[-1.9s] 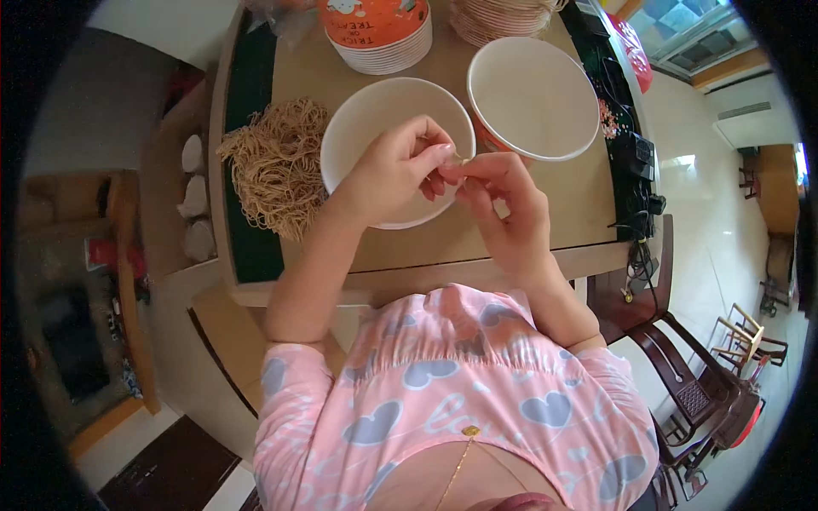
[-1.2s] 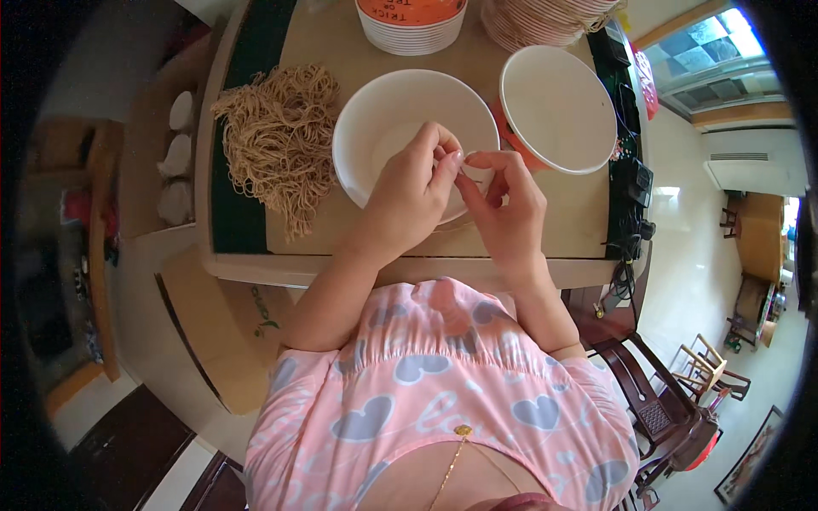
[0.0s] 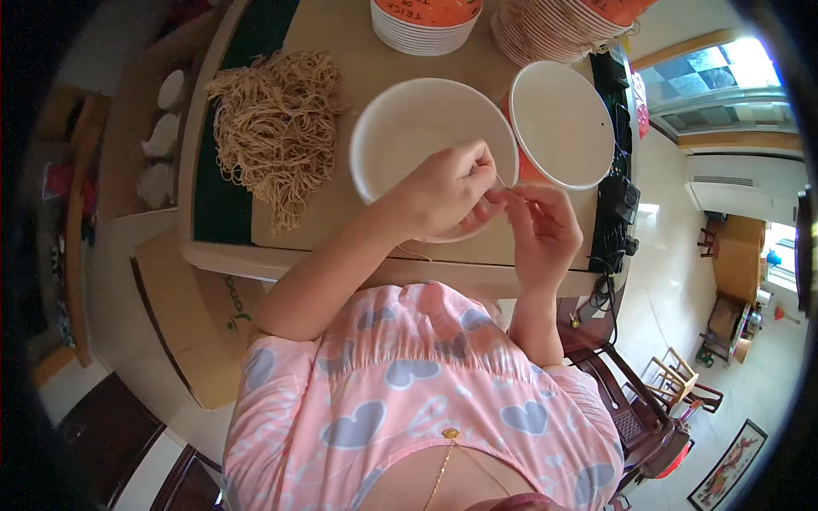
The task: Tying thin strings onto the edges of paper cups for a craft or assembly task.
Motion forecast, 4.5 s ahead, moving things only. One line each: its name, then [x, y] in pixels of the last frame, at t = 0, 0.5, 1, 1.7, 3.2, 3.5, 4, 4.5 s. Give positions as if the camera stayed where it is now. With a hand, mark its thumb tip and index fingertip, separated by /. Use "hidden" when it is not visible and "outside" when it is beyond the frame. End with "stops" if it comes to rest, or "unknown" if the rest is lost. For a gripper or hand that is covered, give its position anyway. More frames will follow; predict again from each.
orange paper cup with white interior: [433, 156] [437, 178] [439, 177] [440, 177] [431, 170] [430, 170] [415, 180] [419, 179]
thin tan string: [501, 184] [468, 205] [481, 190] [433, 224] [498, 187] [504, 192] [490, 195] [485, 200]
left hand: [490, 173]/[484, 177] [503, 157]/[496, 178] [498, 175]/[494, 194] [506, 188]/[497, 203] [497, 181]/[489, 190] [497, 184]/[491, 184] [478, 213]/[481, 207] [472, 205]/[474, 195]
right hand: [510, 198]/[513, 191] [502, 203]/[505, 193] [498, 203]/[506, 194] [492, 210]/[498, 199] [497, 203]/[507, 197] [510, 199]/[516, 196] [493, 199]/[502, 190] [488, 205]/[510, 181]

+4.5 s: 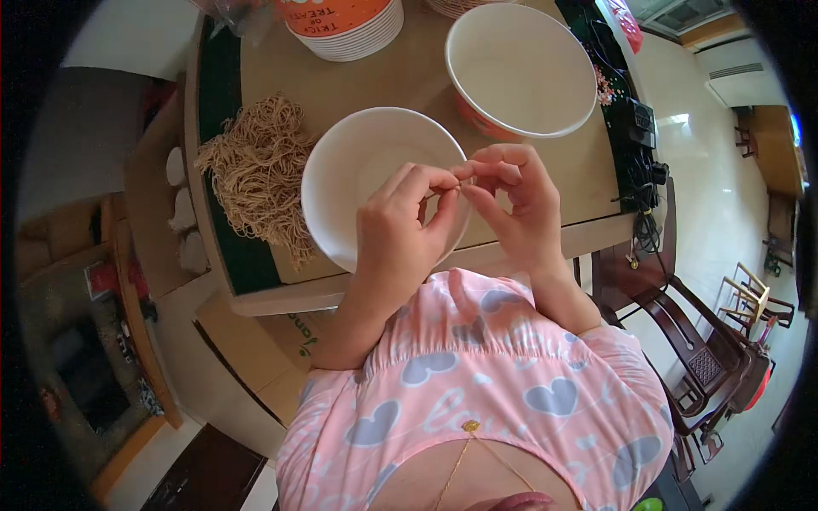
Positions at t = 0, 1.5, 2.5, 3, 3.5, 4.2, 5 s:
thin tan string: [460, 184] [455, 177] [431, 188] [434, 188] [430, 189] [429, 184] [424, 182]
left hand: [450, 193]/[446, 183] [446, 188]/[444, 177] [415, 193]/[414, 185] [424, 194]/[419, 187] [433, 192]/[427, 178] [426, 192]/[416, 186] [415, 188]/[402, 193]
right hand: [465, 188]/[479, 155] [460, 188]/[476, 140] [453, 193]/[448, 178] [453, 189]/[451, 177] [456, 185]/[453, 175] [443, 189]/[443, 179] [440, 189]/[441, 184]

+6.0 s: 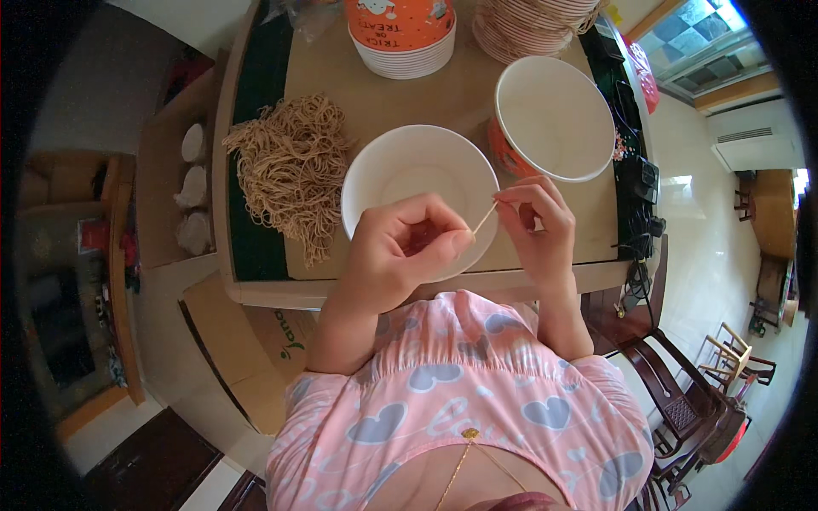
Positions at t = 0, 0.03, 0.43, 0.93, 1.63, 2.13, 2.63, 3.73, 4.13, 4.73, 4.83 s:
orange paper cup with white interior: [421, 201] [420, 200] [408, 203] [387, 192] [420, 169] [413, 169] [413, 169] [413, 169] [413, 169] [411, 153] [411, 153]
thin tan string: [483, 220] [484, 220] [471, 206] [426, 192] [356, 211] [403, 223] [522, 198] [441, 217] [418, 200] [375, 147] [376, 148]
left hand: [461, 235]/[457, 238] [459, 236]/[456, 238] [444, 211]/[445, 216] [418, 162]/[430, 159] [371, 221]/[378, 160] [423, 262]/[450, 240] [426, 291]/[441, 274] [453, 244]/[438, 249] [456, 239]/[449, 236] [421, 193]/[419, 184] [421, 195]/[420, 185]
right hand: [497, 207]/[500, 198] [499, 206]/[501, 198] [493, 205]/[492, 195] [466, 204]/[481, 163] [428, 261]/[419, 214] [480, 252]/[466, 241] [526, 229]/[533, 187] [468, 258]/[470, 247] [472, 273]/[476, 268] [453, 234]/[458, 225] [451, 234]/[456, 226]

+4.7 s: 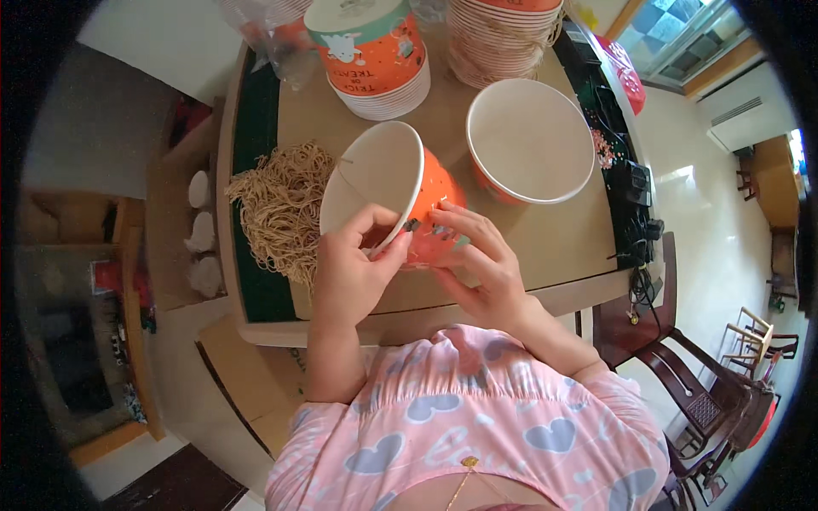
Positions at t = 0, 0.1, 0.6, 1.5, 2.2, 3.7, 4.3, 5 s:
orange paper cup with white interior: [394, 195] [394, 196] [391, 199] [395, 202] [400, 202] [404, 216] [403, 224] [409, 223]
thin tan string: [358, 194] [358, 195] [349, 202] [378, 214] [386, 216] [459, 270] [381, 237] [458, 243]
left hand: [405, 234]/[402, 226] [405, 236]/[403, 226] [401, 242]/[401, 229] [439, 236]/[441, 217] [444, 242]/[449, 214] [456, 236]/[454, 225] [457, 251]/[450, 247] [453, 238]/[450, 246]
right hand: [440, 270]/[442, 261] [438, 269]/[441, 262] [439, 267]/[444, 259] [455, 260]/[462, 256] [467, 232]/[476, 224] [483, 240]/[483, 237] [470, 254]/[466, 241] [469, 253]/[469, 246]

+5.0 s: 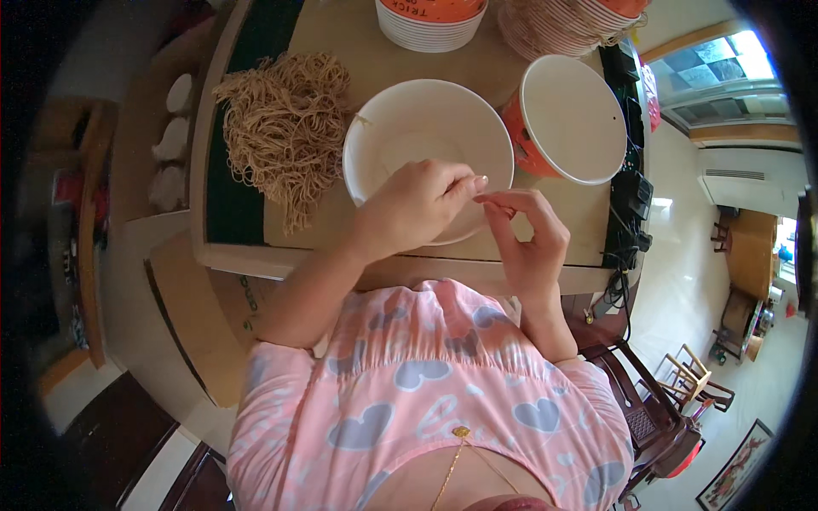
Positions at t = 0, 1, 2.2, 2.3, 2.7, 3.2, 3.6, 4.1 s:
orange paper cup with white interior: [428, 160] [433, 163] [444, 177] [445, 176] [431, 168] [421, 172] [436, 169] [445, 166]
thin tan string: [478, 194] [474, 208] [483, 218] [481, 222] [500, 223] [378, 193] [503, 208] [400, 185]
left hand: [475, 187]/[464, 195] [492, 193]/[484, 218] [498, 201]/[483, 224] [501, 210]/[485, 229] [501, 213]/[498, 221] [492, 213]/[492, 210] [497, 215]/[494, 211] [496, 227]/[493, 218]
right hand: [488, 207]/[493, 200] [500, 221]/[500, 214] [488, 232]/[494, 224] [487, 235]/[493, 225] [491, 234]/[496, 227] [491, 228]/[502, 212] [510, 223]/[520, 214] [507, 220]/[514, 214]

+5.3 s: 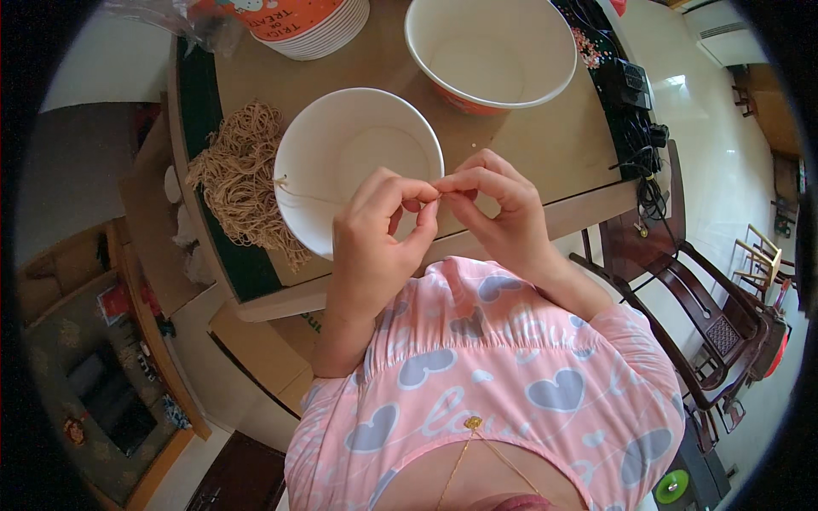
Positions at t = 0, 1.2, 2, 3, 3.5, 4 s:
orange paper cup with white interior: [359, 172] [358, 172] [351, 178] [350, 181] stops
thin tan string: [327, 201] [331, 200] [378, 209] [395, 203] [320, 206] [317, 206]
left hand: [428, 204]/[427, 197] [428, 199]/[427, 192] [407, 196]/[403, 194] [403, 207]/[400, 169] [409, 206]/[407, 191] [400, 208]/[399, 194]
right hand: [446, 198]/[437, 186] [445, 190]/[437, 182] [435, 202]/[427, 189] [425, 201]/[431, 189] stops

